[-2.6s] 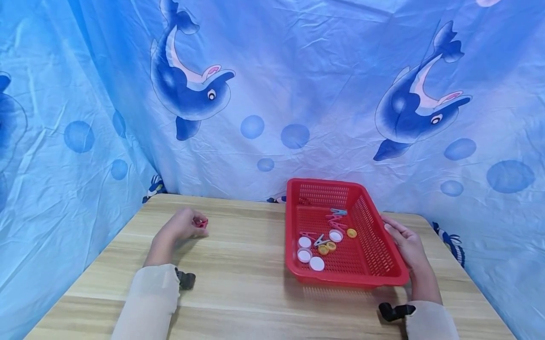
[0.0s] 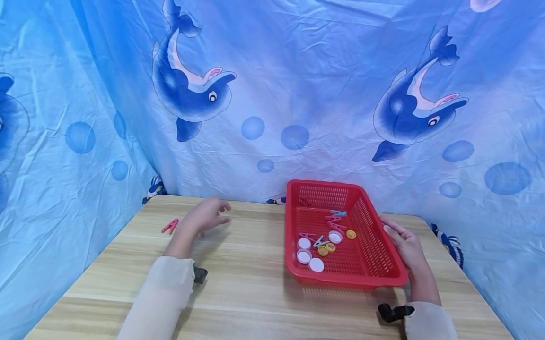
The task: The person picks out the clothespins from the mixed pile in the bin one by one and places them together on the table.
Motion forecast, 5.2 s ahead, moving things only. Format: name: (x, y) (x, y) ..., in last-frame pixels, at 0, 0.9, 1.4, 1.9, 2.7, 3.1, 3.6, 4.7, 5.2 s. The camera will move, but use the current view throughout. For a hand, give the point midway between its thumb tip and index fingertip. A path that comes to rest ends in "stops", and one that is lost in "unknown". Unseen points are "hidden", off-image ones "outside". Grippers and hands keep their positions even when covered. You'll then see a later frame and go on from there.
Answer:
red clothespin: (307, 236) (307, 236) (307, 236) hidden hidden hidden (315, 235) (325, 227) (332, 218)
left hand: (224, 216) (279, 202) (308, 218) (315, 235) (305, 238) (304, 240) (308, 241) (323, 238) (331, 223)

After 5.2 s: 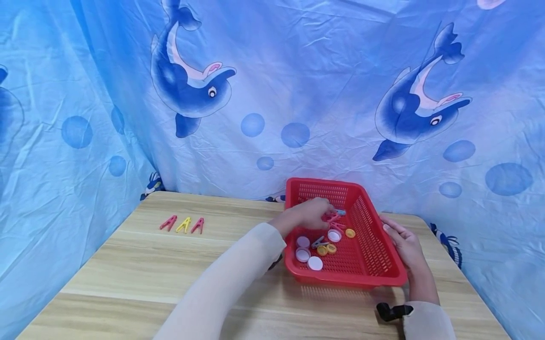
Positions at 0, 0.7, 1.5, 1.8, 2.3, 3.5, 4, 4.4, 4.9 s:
red clothespin: (332, 217) (325, 197) (285, 187) (268, 190) (248, 198) (219, 213) (215, 220) (213, 223) (213, 224)
left hand: (331, 222) (321, 202) (282, 192) (266, 194) (245, 202) (216, 216) (213, 225) (211, 232) (211, 233)

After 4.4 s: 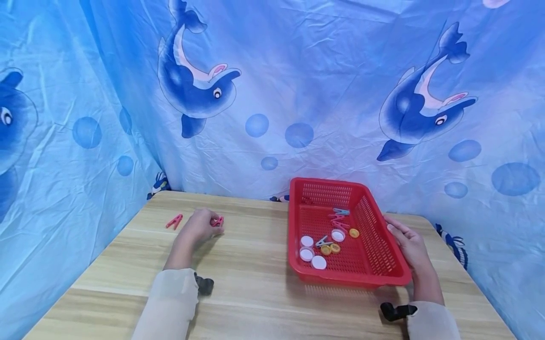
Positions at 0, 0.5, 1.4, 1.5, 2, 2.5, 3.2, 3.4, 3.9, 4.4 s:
left hand: (216, 230) (216, 232) (215, 229) (215, 227) (222, 217) (250, 210) (303, 211) (315, 224) (318, 242) (317, 247)

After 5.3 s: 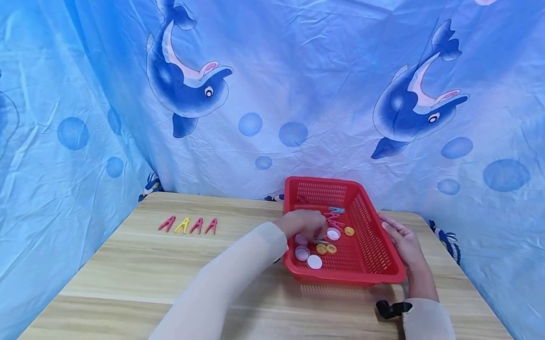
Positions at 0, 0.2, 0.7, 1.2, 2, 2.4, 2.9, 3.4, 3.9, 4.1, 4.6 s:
pale gray clothespin: (319, 241) (318, 237) (320, 237) (320, 232) (320, 231) (319, 230) (324, 225) (322, 217) (298, 203) (283, 201) (241, 213)
left hand: (315, 244) (315, 238) (315, 242) (320, 243) (318, 242) (319, 243) (325, 233) (324, 221) (297, 210) (282, 208) (242, 219)

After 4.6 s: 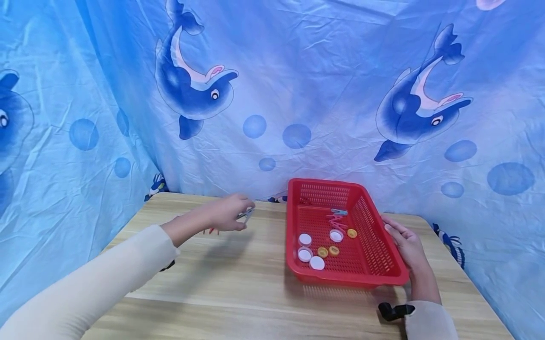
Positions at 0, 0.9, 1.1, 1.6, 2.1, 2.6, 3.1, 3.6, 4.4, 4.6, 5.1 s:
pale gray clothespin: (245, 213) (192, 237) (183, 238) (165, 239) (160, 239) (161, 235) (160, 242) stops
left hand: (246, 219) (190, 240) (181, 243) (165, 243) (158, 243) (162, 236) (200, 213) (240, 200) (300, 180) (307, 175) (324, 171)

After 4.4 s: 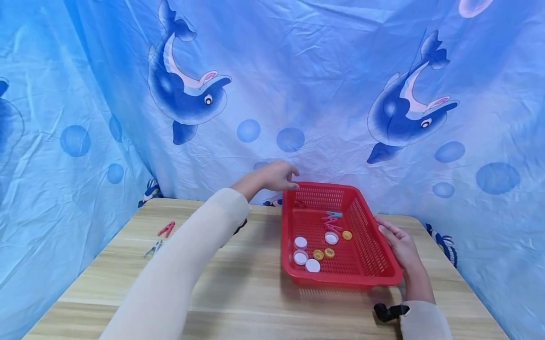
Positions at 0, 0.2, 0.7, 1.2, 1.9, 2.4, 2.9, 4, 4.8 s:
light blue clothespin: (335, 214) (335, 214) (335, 214) (335, 214) (335, 214) (335, 214) (340, 220) (332, 236) (334, 236)
left hand: (294, 182) (301, 178) (318, 173) (342, 188) (342, 218) (337, 225) (334, 230) (329, 244) (331, 236)

